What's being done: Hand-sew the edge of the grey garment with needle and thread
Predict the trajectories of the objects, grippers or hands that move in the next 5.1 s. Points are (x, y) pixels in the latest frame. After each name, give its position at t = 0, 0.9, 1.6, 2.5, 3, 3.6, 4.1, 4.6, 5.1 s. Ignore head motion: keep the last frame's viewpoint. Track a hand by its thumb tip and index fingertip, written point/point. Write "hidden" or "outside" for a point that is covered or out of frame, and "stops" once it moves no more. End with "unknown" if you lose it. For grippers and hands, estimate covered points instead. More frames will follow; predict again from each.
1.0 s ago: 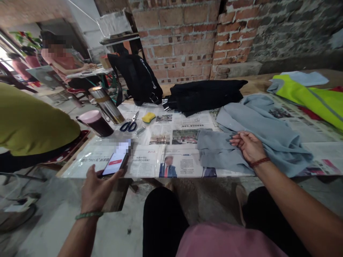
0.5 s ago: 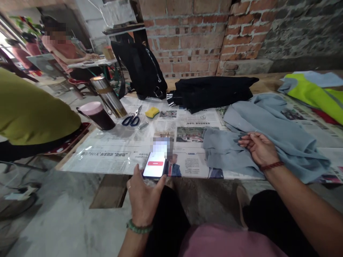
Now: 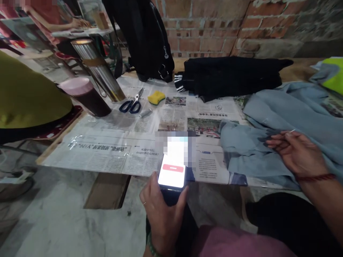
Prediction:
smartphone: (175, 161) (178, 157) (178, 159) (101, 150) (84, 142) (80, 122) stops
grey garment: (289, 132) (289, 132) (289, 132) (289, 132) (289, 132) (289, 132) (270, 133) (273, 134) (270, 132)
sewing needle with thread: (290, 132) (288, 133) (288, 134) (294, 133) (293, 132) (320, 126) outside outside outside
left hand: (184, 187)/(154, 173) (183, 186)/(162, 173) (183, 185)/(163, 172) (109, 172)/(85, 162) (83, 153)/(66, 149) (176, 167)/(165, 148) (252, 160)/(244, 149) (258, 167)/(249, 158) (249, 164)/(252, 153)
right hand: (283, 136)/(285, 135) (284, 135)/(286, 136) (284, 135)/(284, 135) (286, 136)/(287, 136) (287, 134)/(286, 135) (317, 124)/(304, 125) outside outside outside

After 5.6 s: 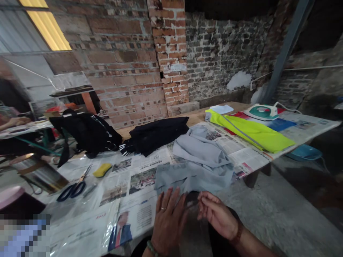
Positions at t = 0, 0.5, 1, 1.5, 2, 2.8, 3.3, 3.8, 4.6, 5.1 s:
grey garment: (198, 166) (197, 167) (198, 166) (199, 167) (200, 168) (196, 173) (198, 170) stops
sewing needle with thread: (203, 197) (207, 200) (220, 187) (233, 174) (244, 163) (202, 175) (204, 173) (207, 166) (188, 188) (186, 187)
left hand: (179, 209)/(185, 196) (184, 209)/(185, 192) (181, 209)/(183, 193) (181, 212)/(183, 194) (165, 186)/(169, 177) (138, 208)/(146, 207) (184, 211)/(193, 188) (181, 184)/(186, 183) (180, 186)/(183, 185) (182, 189)/(186, 187)
right hand: (203, 198)/(200, 200) (208, 200)/(205, 204) (208, 222)/(205, 226) unknown

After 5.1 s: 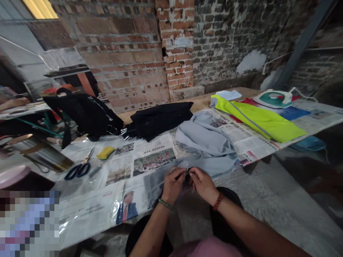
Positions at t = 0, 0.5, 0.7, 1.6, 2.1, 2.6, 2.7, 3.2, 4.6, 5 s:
sewing needle with thread: (188, 171) (193, 173) (199, 159) (189, 161) (189, 147) (214, 115) (221, 109) (236, 89) (186, 165) (186, 165)
right hand: (191, 174)/(189, 176) (197, 175)/(195, 174) (200, 163)/(197, 164) (189, 164)/(189, 164) (187, 146)/(190, 146) (211, 116)/(213, 116) (218, 110)/(220, 110) (233, 92)/(235, 89) (191, 162)/(187, 164) (190, 163)/(187, 166)

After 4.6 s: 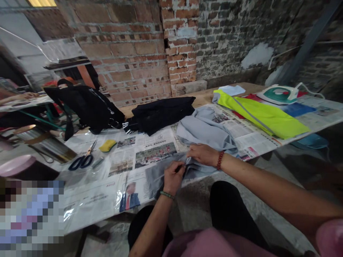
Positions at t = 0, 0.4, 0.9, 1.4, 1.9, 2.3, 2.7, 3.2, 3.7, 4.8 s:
sewing needle with thread: (186, 158) (186, 159) (187, 156) (184, 162) (188, 168) (184, 165) (186, 163) (189, 166) (187, 164) (185, 157)
right hand: (191, 155)/(187, 158) (190, 157)/(187, 160) (189, 156)/(182, 153) (186, 161)/(178, 157) (191, 171)/(189, 168) (187, 167)/(186, 166) (187, 163)/(187, 164) (193, 167)/(192, 169) (189, 162)/(191, 164) (184, 156)/(182, 155)

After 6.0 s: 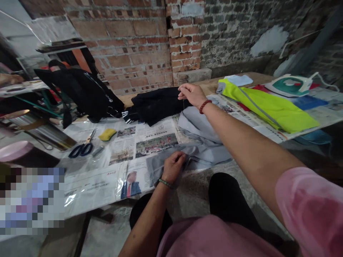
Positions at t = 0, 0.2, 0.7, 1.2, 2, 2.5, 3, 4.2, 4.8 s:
sewing needle with thread: (180, 89) (182, 90) (189, 88) (191, 97) (198, 139) (199, 138) (198, 136) (188, 152) (188, 152)
left hand: (185, 156)/(187, 158) (185, 156)/(186, 158) (185, 156)/(187, 158) (185, 156)/(186, 158) (153, 165)/(155, 158) (171, 156)/(175, 148) (183, 162)/(186, 160) stops
right hand: (180, 87)/(179, 92) (183, 92)/(180, 94) (194, 90)/(188, 90) (194, 101)/(191, 103) (200, 139)/(197, 139) (200, 138)/(197, 138) (202, 137)/(198, 136) (193, 151)/(189, 153) (192, 152)/(189, 155)

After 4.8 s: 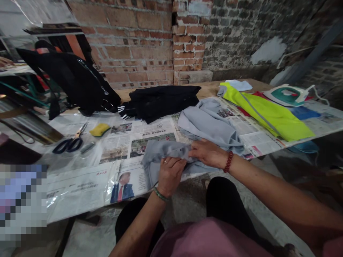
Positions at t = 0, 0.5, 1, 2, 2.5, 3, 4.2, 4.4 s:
sewing needle with thread: (188, 155) (186, 158) (188, 163) (184, 159) (192, 136) (221, 112) (274, 89) (284, 82)
left hand: (185, 164)/(187, 163) (182, 160)/(185, 158) (182, 160)/(185, 159) stops
right hand: (193, 155)/(189, 158) (190, 158)/(187, 163) (190, 154)/(180, 148) (188, 162)/(185, 163) (193, 135)/(193, 137) (221, 114)/(218, 113) (273, 91)/(269, 90) (281, 86)/(277, 84)

